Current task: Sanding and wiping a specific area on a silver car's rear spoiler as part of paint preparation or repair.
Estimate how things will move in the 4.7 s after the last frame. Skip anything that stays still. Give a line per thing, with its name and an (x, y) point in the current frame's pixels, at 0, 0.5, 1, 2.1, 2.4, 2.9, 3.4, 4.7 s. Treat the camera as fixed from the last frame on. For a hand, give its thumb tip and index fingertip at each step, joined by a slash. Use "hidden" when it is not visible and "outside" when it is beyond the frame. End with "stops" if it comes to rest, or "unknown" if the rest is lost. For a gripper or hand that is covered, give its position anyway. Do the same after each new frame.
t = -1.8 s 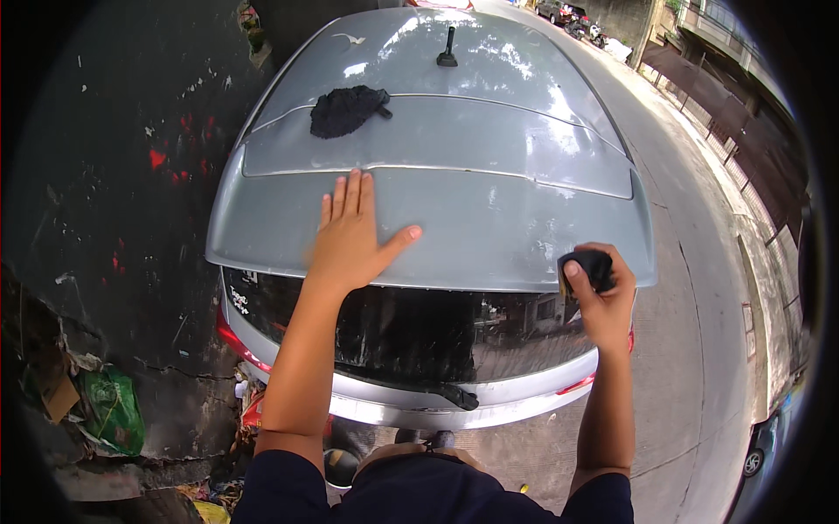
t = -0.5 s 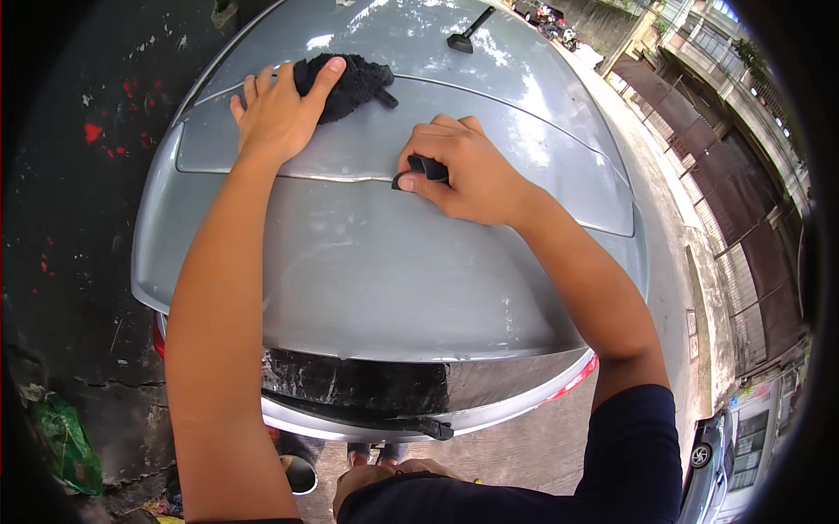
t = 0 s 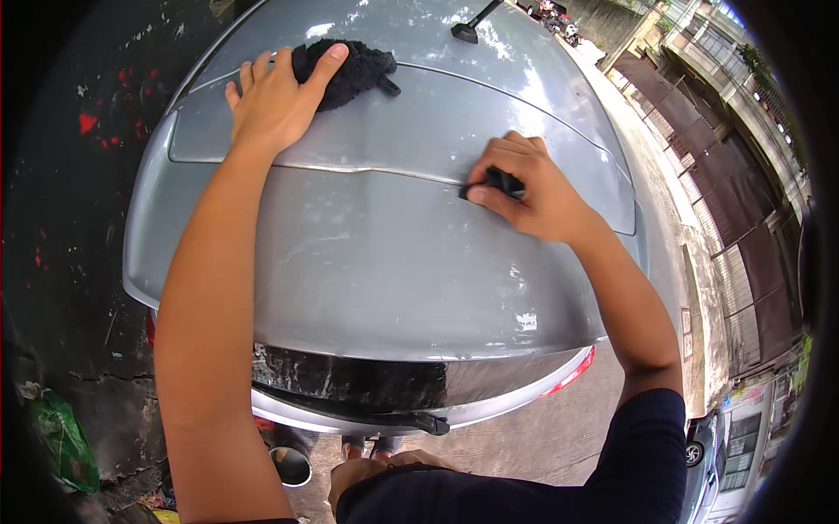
black sandpaper piece: (499, 183) (522, 192) (445, 175) (601, 422) (567, 418) (548, 429) (525, 411) (514, 317)
left hand: (344, 57)/(283, 50) (349, 59)/(288, 49) (351, 55)/(290, 47) (419, 237)/(390, 159) (568, 290)/(539, 211) (442, 340)/(429, 263) (506, 378)/(524, 332) (240, 275)/(193, 278)
right hand: (472, 197)/(477, 188) (484, 197)/(493, 189) (429, 186)/(438, 176) (602, 408)/(599, 409) (563, 407)/(563, 408) (540, 421)/(543, 420) (512, 407)/(522, 403) (489, 324)/(507, 316)

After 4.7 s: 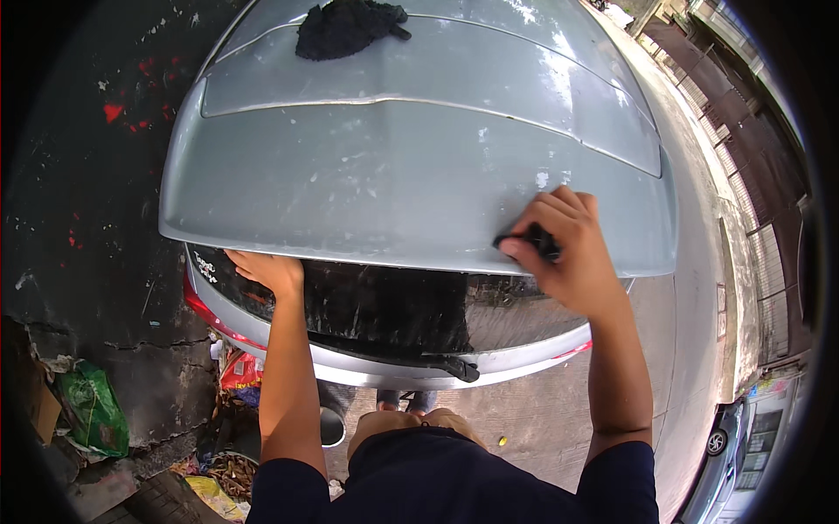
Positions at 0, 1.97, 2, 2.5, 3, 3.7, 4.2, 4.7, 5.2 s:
black sandpaper piece: (534, 240) (492, 270) (469, 273) (449, 261) (488, 263) (473, 262) (443, 261) (512, 274) (456, 281)
left hand: (271, 221)/(226, 230) (279, 224)/(238, 221) (280, 224)/(239, 222) (290, 231)/(245, 226) (294, 237)/(249, 230) (300, 238)/(252, 229) (298, 236)/(247, 229) (295, 239)/(246, 230) (263, 226)/(234, 220)
right hand: (509, 246)/(526, 238) (487, 270)/(490, 252) (468, 273)/(468, 253) (451, 265)/(451, 256) (464, 266)/(463, 254) (447, 264)/(446, 253) (431, 264)/(431, 253) (489, 272)/(496, 260) (481, 285)/(484, 263)

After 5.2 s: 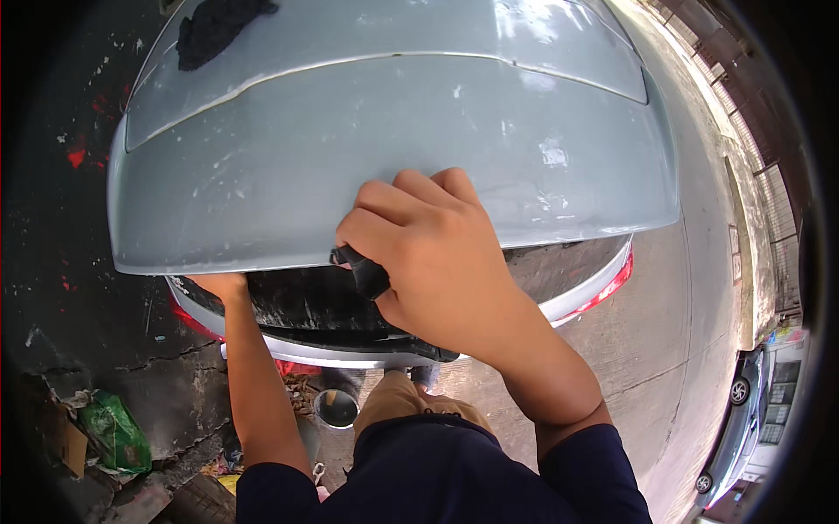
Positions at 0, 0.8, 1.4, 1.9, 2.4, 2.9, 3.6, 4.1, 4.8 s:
black sandpaper piece: (363, 270) (586, 228) (530, 202) (358, 222) (370, 220) (336, 228) (389, 224) (364, 252) (278, 258)
left hand: (221, 233)/(196, 233) (203, 235)/(188, 233) (225, 238)/(192, 235) (228, 230)/(193, 239) (232, 229)/(199, 234) (244, 229)/(201, 237) (246, 227)/(204, 234) (230, 228)/(195, 235) (221, 233)/(190, 241)
right hand: (401, 268)/(390, 245) (551, 227)/(564, 216) (498, 208)/(511, 203) (351, 223)/(359, 211) (360, 224)/(362, 214) (331, 240)/(329, 227) (379, 238)/(380, 221) (377, 255)/(369, 234) (313, 253)/(307, 244)

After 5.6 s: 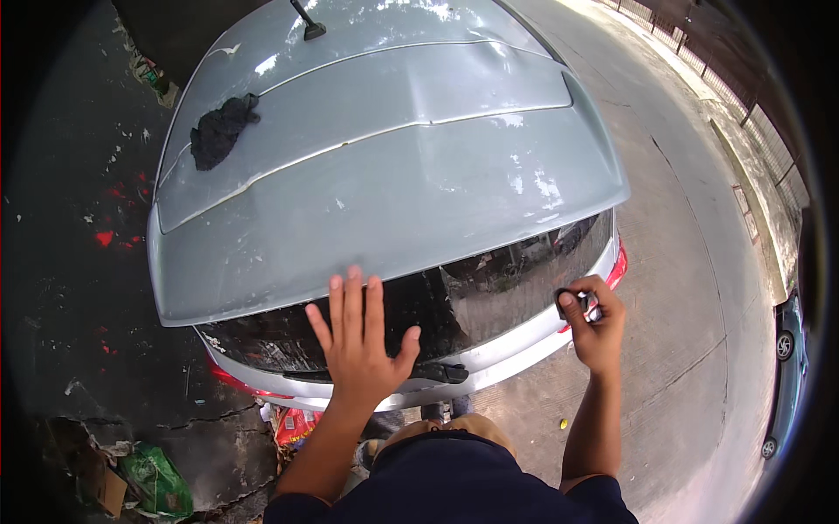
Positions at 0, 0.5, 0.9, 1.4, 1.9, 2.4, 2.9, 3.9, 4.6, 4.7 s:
black sandpaper piece: (579, 304) (579, 280) (466, 224) (508, 166) (455, 212) (443, 181) (449, 150) (465, 203) (514, 497) outside
left hand: (410, 327)/(364, 281) (495, 294)/(490, 233) (326, 303)/(292, 264) (266, 297)/(235, 305) (272, 304)/(244, 309) (275, 305)/(248, 307) (278, 307)/(249, 310) (333, 274)/(283, 229) (544, 116)/(547, 90) (545, 125)/(549, 100)
right hand: (560, 294)/(567, 292) (551, 271)/(561, 264) (452, 237)/(460, 225) (477, 193)/(488, 180) (442, 205)/(452, 191) (428, 174)/(445, 167) (428, 160)/(448, 157) (476, 193)/(496, 186) (520, 492)/(518, 497) (500, 520)/outside

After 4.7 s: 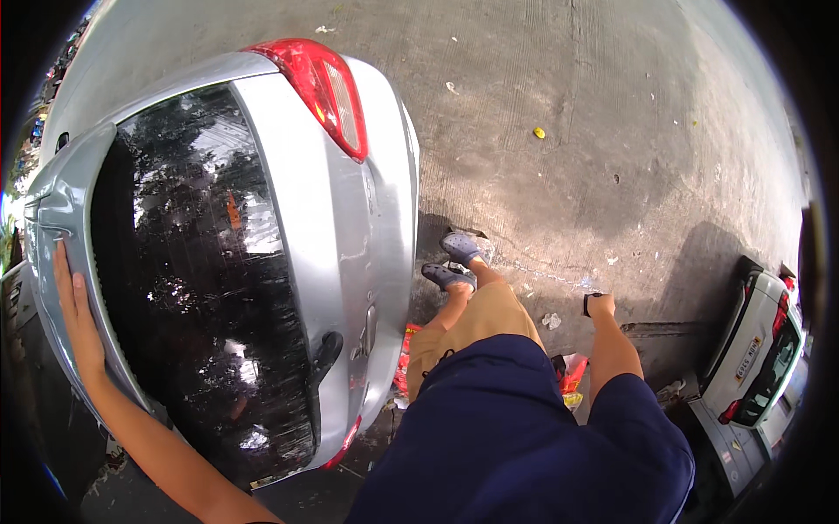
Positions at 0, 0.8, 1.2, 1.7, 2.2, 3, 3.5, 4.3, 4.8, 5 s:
black sandpaper piece: (590, 303) (533, 259) (519, 237) (528, 240) (509, 229) (527, 264) (525, 235) (94, 207) (86, 234) (105, 264)
left hand: (74, 271)/(60, 242) (199, 452)/(175, 449) (139, 334)/(111, 346) (146, 311)/(98, 306) (185, 403)/(153, 401) (150, 290)/(103, 277) (183, 345)/(125, 341) (183, 313)/(121, 304) (251, 383)/(236, 392) (257, 381)/(242, 392)
right hand: (590, 291)/(595, 296) (533, 250)/(536, 252) (517, 231)/(522, 231) (527, 233)/(532, 234) (509, 225)/(512, 225) (521, 264)/(526, 264) (515, 235)/(520, 226) (100, 231)/(107, 207) (99, 261)/(100, 223) (108, 281)/(109, 247)

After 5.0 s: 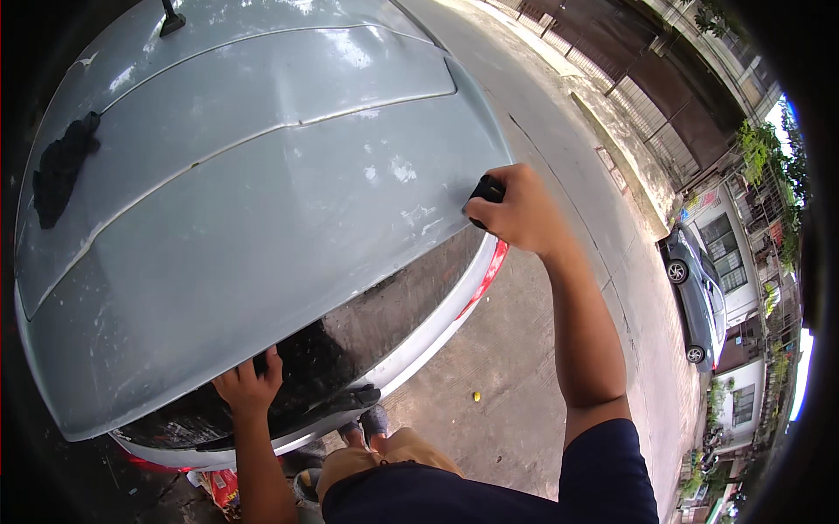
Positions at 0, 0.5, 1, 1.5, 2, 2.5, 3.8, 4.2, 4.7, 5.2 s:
black sandpaper piece: (485, 195) (488, 204) (507, 185) (509, 183) (504, 197) (512, 198) (542, 274) (495, 350) (495, 333) (501, 187)
left hand: (269, 345)/(245, 333) (271, 350)/(249, 336) (269, 352)/(251, 338) (262, 362)/(248, 347) (254, 369)/(237, 356) (263, 373)/(247, 360) (428, 326)/(427, 282) (495, 243)/(487, 186) (482, 252)/(480, 195) (387, 308)/(374, 266)
right hand: (482, 201)/(494, 201) (481, 206)/(497, 210) (495, 206)/(510, 207) (492, 197)/(500, 185) (473, 217)/(482, 201) (480, 220)/(487, 203) (522, 272)/(529, 272) (482, 345)/(485, 347) (481, 328)/(486, 330) (486, 190)/(492, 196)

